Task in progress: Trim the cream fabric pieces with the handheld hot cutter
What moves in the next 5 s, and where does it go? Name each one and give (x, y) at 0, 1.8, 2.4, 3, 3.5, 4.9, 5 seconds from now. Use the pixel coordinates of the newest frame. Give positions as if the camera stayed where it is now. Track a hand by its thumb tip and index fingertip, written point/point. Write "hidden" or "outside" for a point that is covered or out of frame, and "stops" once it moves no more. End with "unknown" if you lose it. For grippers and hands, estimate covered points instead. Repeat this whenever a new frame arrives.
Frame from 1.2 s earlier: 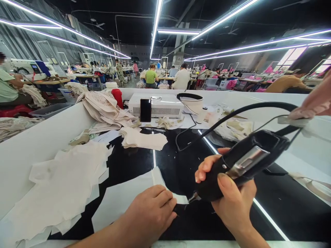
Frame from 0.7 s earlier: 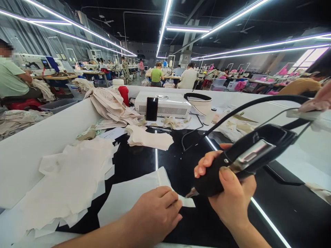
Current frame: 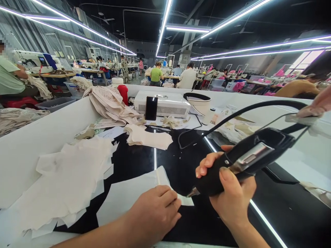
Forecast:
black handheld hot cutter: (244, 159) (235, 147) (219, 150) (212, 156) (215, 164) (223, 161) (225, 161)
cream fabric piece: (134, 196) (167, 193) (150, 213) (147, 215) (147, 217) (168, 193) (169, 197)
left hand: (184, 212)/(179, 206) (159, 191)/(156, 202) (164, 216)/(169, 196) (161, 216)/(163, 200) (163, 218)/(168, 201) (162, 201)/(162, 207) (158, 197)/(163, 208)
right hand: (217, 161)/(223, 150) (210, 150)/(219, 142) (195, 154)/(204, 151) (188, 160)/(195, 158) (189, 168)/(197, 156) (200, 163)/(204, 151) (201, 163)/(207, 151)

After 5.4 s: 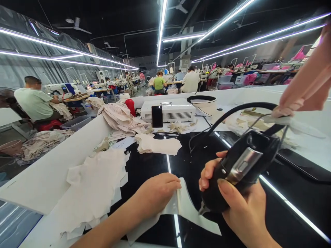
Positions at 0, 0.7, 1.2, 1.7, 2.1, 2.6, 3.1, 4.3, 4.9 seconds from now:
black handheld hot cutter: (239, 168) (250, 178) (237, 152) (210, 142) (208, 142) (215, 149) (223, 151) (264, 176) (240, 165)
cream fabric piece: (177, 205) (174, 211) (176, 213) (176, 214) (175, 214) (175, 214) (175, 215) (178, 204) (182, 208)
left hand: (174, 189)/(183, 190) (180, 193)/(183, 195) (180, 196)/(183, 197) (179, 196)/(185, 197) (179, 196)/(185, 196) (180, 196)/(185, 197) (178, 198)/(184, 199) (186, 211)/(191, 215) (191, 219)/(197, 223)
right hand: (215, 175)/(218, 158) (225, 185)/(226, 166) (217, 155)/(219, 145) (190, 146)/(197, 142) (191, 147)/(197, 142) (195, 152)/(204, 143) (201, 153)/(208, 144) (234, 180)/(235, 162) (211, 169)/(221, 164)

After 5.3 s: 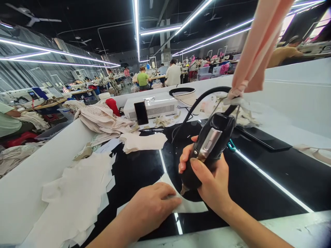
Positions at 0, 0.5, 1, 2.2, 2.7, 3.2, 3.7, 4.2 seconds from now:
black handheld hot cutter: (207, 148) (213, 150) (209, 149) (206, 122) stops
cream fabric piece: (167, 196) (160, 191) (147, 191) (168, 192) (147, 178) (142, 141) (146, 142) (142, 143)
left hand: (173, 201)/(178, 206) (172, 200)/(178, 200) (173, 204)/(181, 203) (170, 185)/(168, 187) (143, 155)/(145, 144) (134, 128)/(131, 125) (136, 137)/(133, 135) (102, 155)/(99, 152)

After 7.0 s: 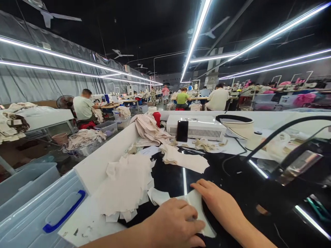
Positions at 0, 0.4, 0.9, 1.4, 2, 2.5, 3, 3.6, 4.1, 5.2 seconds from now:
black handheld hot cutter: (300, 169) (300, 169) (300, 169) (300, 169) (306, 192) (292, 205) (286, 204) (287, 204) (287, 204) (293, 201)
left hand: outside/(199, 226) (206, 246)/(203, 229) (204, 247)/(204, 231) outside/(207, 233) outside/(212, 247) outside (203, 232)/(213, 240) (212, 240)/(213, 244) (206, 241)/outside (206, 243)/outside
right hand: (207, 192)/(191, 189) (217, 195)/(193, 184) (233, 223)/(209, 205) unknown

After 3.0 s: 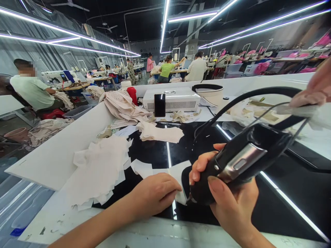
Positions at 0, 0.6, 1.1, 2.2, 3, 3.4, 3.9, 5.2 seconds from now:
black handheld hot cutter: (239, 161) (241, 161) (239, 161) (244, 157) (236, 160) (235, 161) (249, 169) (265, 145)
cream fabric piece: (164, 176) (164, 177) (164, 177) (163, 177) (163, 177) (162, 177) (165, 180) (162, 191)
left hand: (175, 191)/(183, 194) (183, 194)/(183, 196) (178, 197)/(188, 205) (177, 199)/(186, 201) (176, 200)/(185, 201) (177, 200)/(186, 201) (172, 195)/(185, 198) (191, 193)/(197, 192)
right hand: (206, 174)/(216, 149) (207, 173)/(215, 150) (207, 172)/(217, 150) (211, 166)/(221, 145) (206, 165)/(213, 158) (205, 168)/(212, 158) (204, 175)/(217, 170) (217, 148)/(233, 146)

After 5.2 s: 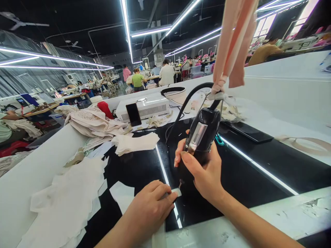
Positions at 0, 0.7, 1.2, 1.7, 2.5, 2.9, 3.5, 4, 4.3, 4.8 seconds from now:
black handheld hot cutter: (198, 143) (198, 142) (198, 143) (201, 148) (202, 146) (204, 147) (195, 146) (191, 149) (200, 148) (200, 151)
left hand: (173, 199)/(179, 195) (173, 200)/(179, 196) (172, 200)/(180, 196) (172, 200)/(179, 197) (166, 205)/(173, 204) (164, 210)/(172, 211) (166, 210)/(174, 211) (168, 211)/(176, 213) (167, 210)/(174, 212) (166, 211)/(173, 212)
right hand: (176, 150)/(189, 144) (177, 151)/(190, 147) (176, 152)/(189, 148) (178, 158)/(191, 154) (178, 156)/(190, 151) (179, 157)/(190, 150) (172, 156)/(183, 150) (167, 159)/(178, 153) (175, 159)/(186, 153) (175, 160)/(184, 153)

